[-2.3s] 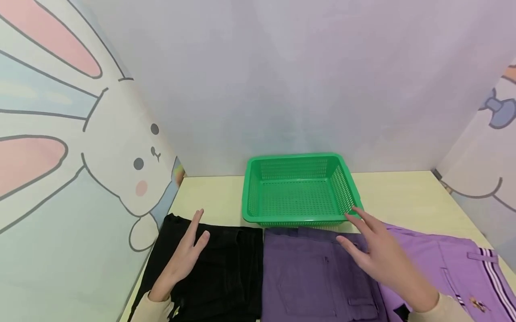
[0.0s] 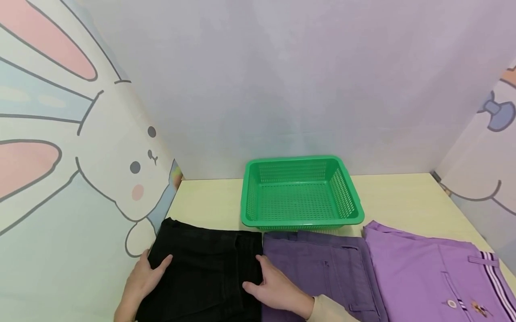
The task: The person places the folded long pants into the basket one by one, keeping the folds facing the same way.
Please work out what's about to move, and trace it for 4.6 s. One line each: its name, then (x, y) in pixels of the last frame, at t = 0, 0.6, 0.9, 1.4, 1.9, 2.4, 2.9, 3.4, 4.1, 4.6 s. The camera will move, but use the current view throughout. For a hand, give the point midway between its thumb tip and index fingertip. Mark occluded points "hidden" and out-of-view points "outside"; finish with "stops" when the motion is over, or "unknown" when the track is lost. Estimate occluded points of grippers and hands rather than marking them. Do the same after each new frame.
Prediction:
folded black pants: (204, 276) (203, 274) (203, 275) (201, 275) (199, 274) (197, 273) (194, 274) (193, 275) (191, 280) (188, 279)
left hand: (154, 256) (149, 259) (149, 260) (149, 260) (146, 260) (146, 258) (144, 257) (142, 256) (138, 257) (132, 257)
right hand: (250, 272) (254, 260) (257, 267) (243, 269) (248, 262) (238, 264) (236, 262) (235, 261) (233, 263) (230, 262)

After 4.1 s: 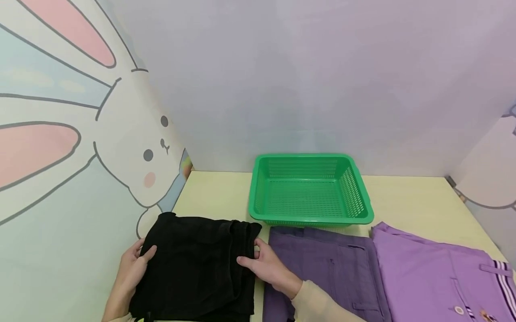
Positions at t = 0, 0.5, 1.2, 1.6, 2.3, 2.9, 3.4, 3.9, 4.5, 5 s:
folded black pants: (198, 267) (196, 267) (190, 264) (192, 263) (199, 260) (208, 254) (216, 251) (224, 250) (236, 246) (241, 243)
left hand: (148, 243) (143, 242) (135, 239) (136, 238) (138, 237) (148, 233) (155, 231) (164, 229) (175, 223) (179, 222)
right hand: (239, 255) (237, 253) (235, 249) (239, 247) (248, 239) (256, 233) (264, 230) (275, 227) (289, 222) (296, 219)

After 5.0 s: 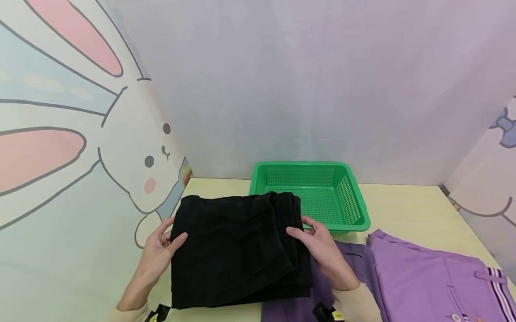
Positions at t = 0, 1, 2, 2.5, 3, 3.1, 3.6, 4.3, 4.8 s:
folded black pants: (240, 248) (251, 243) (268, 236) (274, 232) (281, 228) (282, 227) (289, 223) (296, 215) (298, 208)
left hand: (179, 226) (193, 221) (211, 210) (218, 205) (225, 200) (226, 199) (233, 195) (241, 186) (243, 179)
right hand: (294, 224) (306, 221) (322, 218) (327, 216) (334, 212) (336, 211) (345, 207) (348, 200) (350, 194)

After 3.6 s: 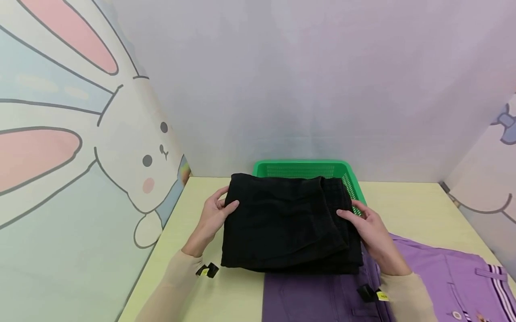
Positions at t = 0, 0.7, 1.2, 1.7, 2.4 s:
folded black pants: (290, 223) (296, 214) (298, 207) (300, 201) (306, 196)
left hand: (233, 195) (241, 185) (243, 178) (246, 172) (254, 167)
right hand: (346, 206) (349, 199) (351, 192) (350, 186) (356, 183)

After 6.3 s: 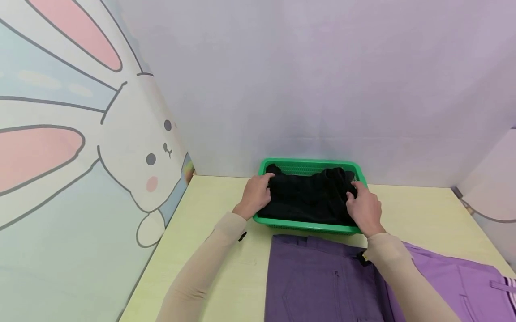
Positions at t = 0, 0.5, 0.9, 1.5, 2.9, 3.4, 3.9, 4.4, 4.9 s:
left hand: (272, 181) (274, 186) (275, 188) (275, 190) (261, 191) (264, 205) (262, 217) unknown
right hand: (354, 188) (351, 199) (353, 206) (351, 198) (360, 192) (364, 203) (370, 219) (377, 233) (375, 252)

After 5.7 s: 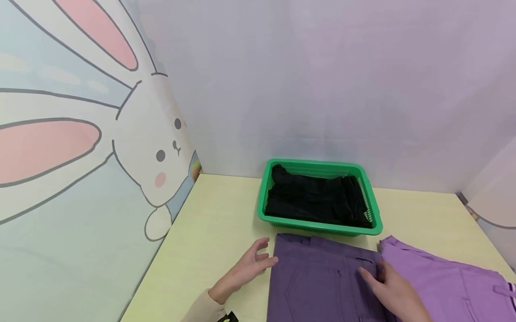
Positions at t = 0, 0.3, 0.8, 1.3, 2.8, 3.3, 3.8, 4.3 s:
folded dark purple pants: (331, 287) (330, 287) (323, 287) (323, 287) (321, 286) stops
left hand: (273, 251) (274, 253) (273, 253) (274, 254) (274, 258) (272, 258) (276, 265) (276, 265)

